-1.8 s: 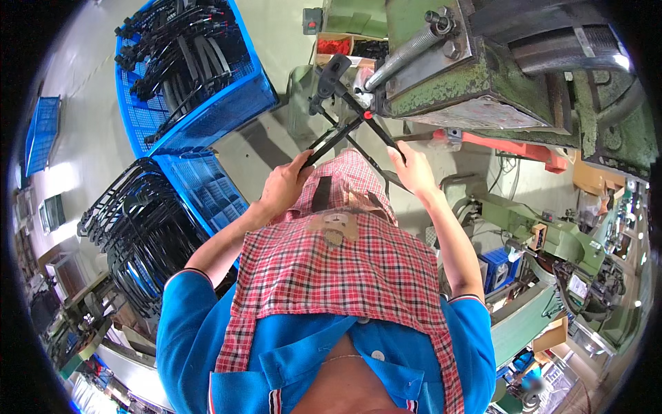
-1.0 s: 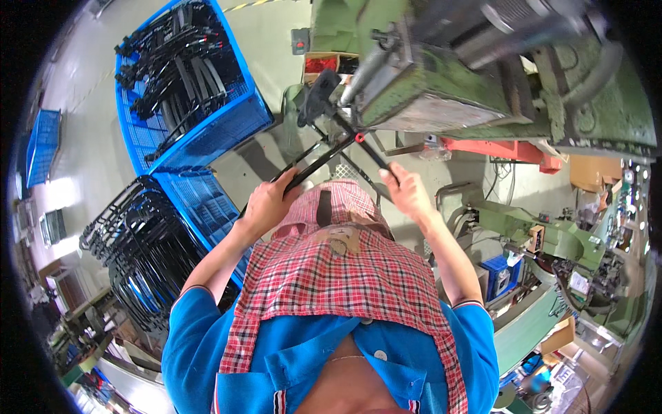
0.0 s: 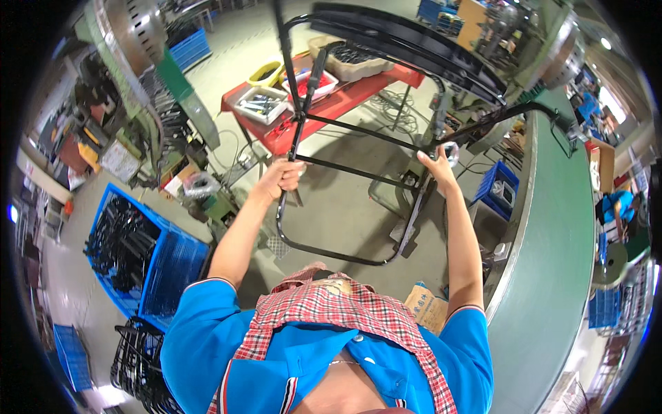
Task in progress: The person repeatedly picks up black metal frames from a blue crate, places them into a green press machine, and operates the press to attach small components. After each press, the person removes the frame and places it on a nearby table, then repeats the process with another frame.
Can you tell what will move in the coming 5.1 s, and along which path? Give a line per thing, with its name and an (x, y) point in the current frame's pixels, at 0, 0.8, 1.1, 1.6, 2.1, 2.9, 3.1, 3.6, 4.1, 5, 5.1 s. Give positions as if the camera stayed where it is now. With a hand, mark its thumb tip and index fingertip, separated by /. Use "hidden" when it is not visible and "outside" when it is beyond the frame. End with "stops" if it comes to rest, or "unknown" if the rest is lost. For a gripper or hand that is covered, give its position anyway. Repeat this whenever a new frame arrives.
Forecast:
black folding tube frame assembly: (364, 140) (395, 186) (409, 169) (425, 160) (420, 169) (425, 164) (425, 162) (428, 159) (434, 158) stops
left hand: (299, 163)/(307, 165) (405, 161)/(408, 156) (415, 148)/(418, 146) (429, 136)/(431, 133) (435, 138)/(433, 138) (448, 136)/(451, 138) (443, 141)/(444, 143) (421, 153)/(436, 145) (420, 147)/(430, 146) (429, 142)/(433, 143) (431, 142)/(436, 142)
right hand: (420, 153)/(435, 144) (421, 184)/(424, 179) (430, 176)/(439, 166) (446, 160)/(449, 154) (443, 187)/(447, 178) (441, 174)/(445, 164) (441, 168)/(442, 160) (437, 164)/(444, 156) (439, 155)/(445, 149) (444, 158)/(443, 151) (445, 153)/(444, 147)

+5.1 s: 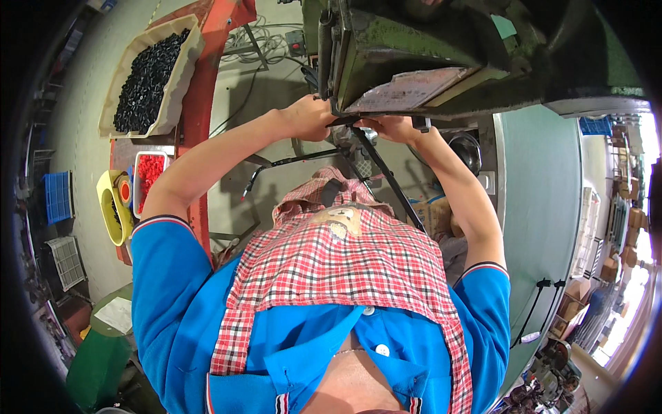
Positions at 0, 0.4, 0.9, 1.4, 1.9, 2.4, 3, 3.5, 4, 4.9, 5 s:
black folding tube frame assembly: (348, 138) (345, 140) (338, 140) (340, 139) (345, 142) (492, 285) (518, 135) stops
left hand: (329, 122)/(337, 115) (328, 131)/(345, 119) (297, 145)/(293, 140) (298, 149)/(294, 146) (293, 154)/(287, 152) (420, 246)/(432, 230) (363, 224)/(369, 215) (276, 237)/(276, 230) (288, 212)/(290, 205) (282, 188)/(278, 183) (271, 192)/(267, 188)
right hand: (362, 126)/(354, 113) (355, 127)/(351, 113) (388, 173)/(391, 166) (390, 170)/(393, 163) (393, 180)/(396, 171) (487, 328)/(500, 320) (421, 146)/(420, 140) (366, 116)/(366, 115) (369, 117)/(369, 116) (312, 175)/(303, 180) (314, 176)/(305, 179)

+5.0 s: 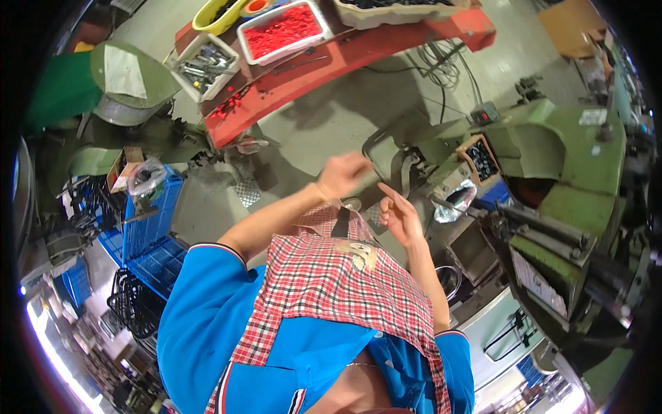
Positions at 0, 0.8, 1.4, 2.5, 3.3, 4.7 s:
left hand: (361, 167)/(363, 162) (270, 109)/(265, 103) (254, 147)/(251, 147) (214, 183)/(220, 183) (276, 103)/(272, 92) (128, 210)/(127, 211)
right hand: (397, 197)/(386, 190) (446, 203)/(449, 203) (447, 197)/(448, 196) (476, 194)/(478, 194) (430, 279)/(433, 276) (366, 264)/(368, 264)

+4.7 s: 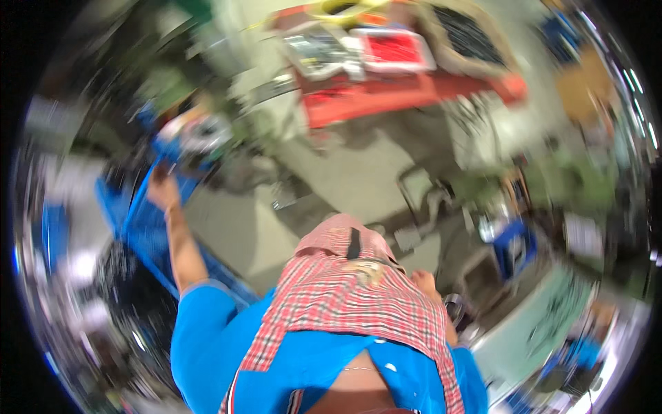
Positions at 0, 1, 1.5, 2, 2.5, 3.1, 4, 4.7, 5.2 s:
black U-shaped handle tube with plastic end brackets: hidden (467, 399) (484, 359) (217, 342) (188, 344) (192, 348) (213, 329) (195, 325) (184, 278)
black tube frame with crossbars: hidden hidden hidden hidden hidden hidden (187, 336) (163, 392) (128, 317)
bent black tube with plastic fittings: hidden hidden hidden (198, 329) (233, 344) (200, 361) hidden hidden hidden
left hand: (174, 160)/(171, 161) (324, 257)/(319, 253) (326, 301)/(324, 295) (208, 331)/(206, 330) (243, 353)/(240, 357) (204, 366)/(213, 369) (169, 324)/(173, 329) (143, 413)/(141, 408) (104, 350)/(118, 352)
right hand: (414, 274)/(413, 276) (474, 381)/(469, 387) (487, 407)/(488, 400) (288, 292)/(299, 298) (242, 289)/(256, 289) (248, 283)/(262, 284) (264, 307)/(277, 306) (255, 285)/(267, 289) (262, 250)/(270, 244)

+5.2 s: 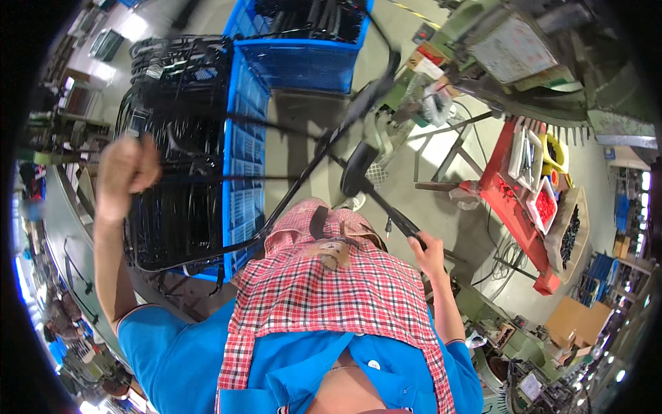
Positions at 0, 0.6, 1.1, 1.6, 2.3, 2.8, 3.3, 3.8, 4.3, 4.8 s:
black U-shaped handle tube with plastic end brackets: (398, 219) (406, 148) (432, 121) (430, 127) (423, 126) (424, 129) (422, 132) (423, 130) (432, 134) (435, 139)
black tube frame with crossbars: (243, 155) (378, 136) (379, 90) (374, 93) (380, 117) (395, 118) (383, 111) (388, 107) (381, 104) (383, 101)
left hand: (129, 147)/(145, 170) (383, 139)/(383, 134) (416, 101)/(411, 98) (420, 111)/(417, 109) (449, 88)/(443, 86) (461, 97)/(462, 95) (441, 107)/(440, 102) (429, 120)/(431, 103) (423, 103)/(422, 89) (432, 109)/(431, 100)
right hand: (410, 241)/(415, 241) (417, 169)/(433, 142) (438, 133)/(452, 119) (440, 145)/(449, 140) (433, 146)/(443, 125) (432, 143)/(441, 126) (427, 137)/(433, 130) (426, 132)/(436, 121) (438, 144)/(455, 134) (441, 149)/(444, 163)

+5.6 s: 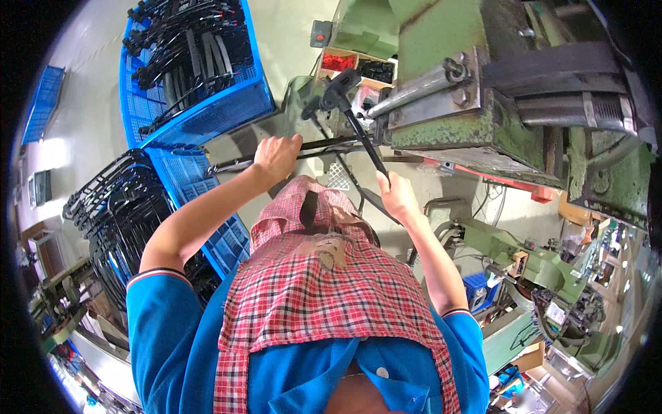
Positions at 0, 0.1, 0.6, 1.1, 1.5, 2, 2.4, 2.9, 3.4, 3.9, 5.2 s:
black U-shaped handle tube with plastic end brackets: (367, 161) (364, 158) (370, 160) (369, 160) (371, 159) (369, 159) (369, 158) (366, 159) (368, 158) (361, 203) (459, 321)
black tube frame with crossbars: (300, 151) (294, 148) (299, 151) (301, 155) (316, 163) (293, 173) (295, 172) (303, 166) (302, 163) (316, 189) (474, 277)
small red plastic washer: hidden hidden hidden hidden hidden (360, 133) (362, 133) (359, 150) (356, 165) (353, 180) hidden
left hand: (287, 154)/(290, 148) (286, 149)/(290, 143) (290, 152)/(292, 148) (311, 87)/(306, 86) (339, 63)/(339, 63) (356, 137)/(353, 132) (353, 146)/(347, 125) (301, 176)/(295, 163) (299, 172)/(293, 163) (293, 196)/(287, 189) (459, 314)/(461, 310)
right hand: (378, 173)/(385, 184) (377, 176)/(385, 186) (379, 172)/(388, 185) (383, 175)/(396, 188) (383, 175)/(394, 185) (381, 172)/(385, 170) (380, 170)/(384, 170) (380, 171)/(385, 175) (379, 170)/(384, 174) (368, 223)/(374, 213) (483, 297)/(485, 300)

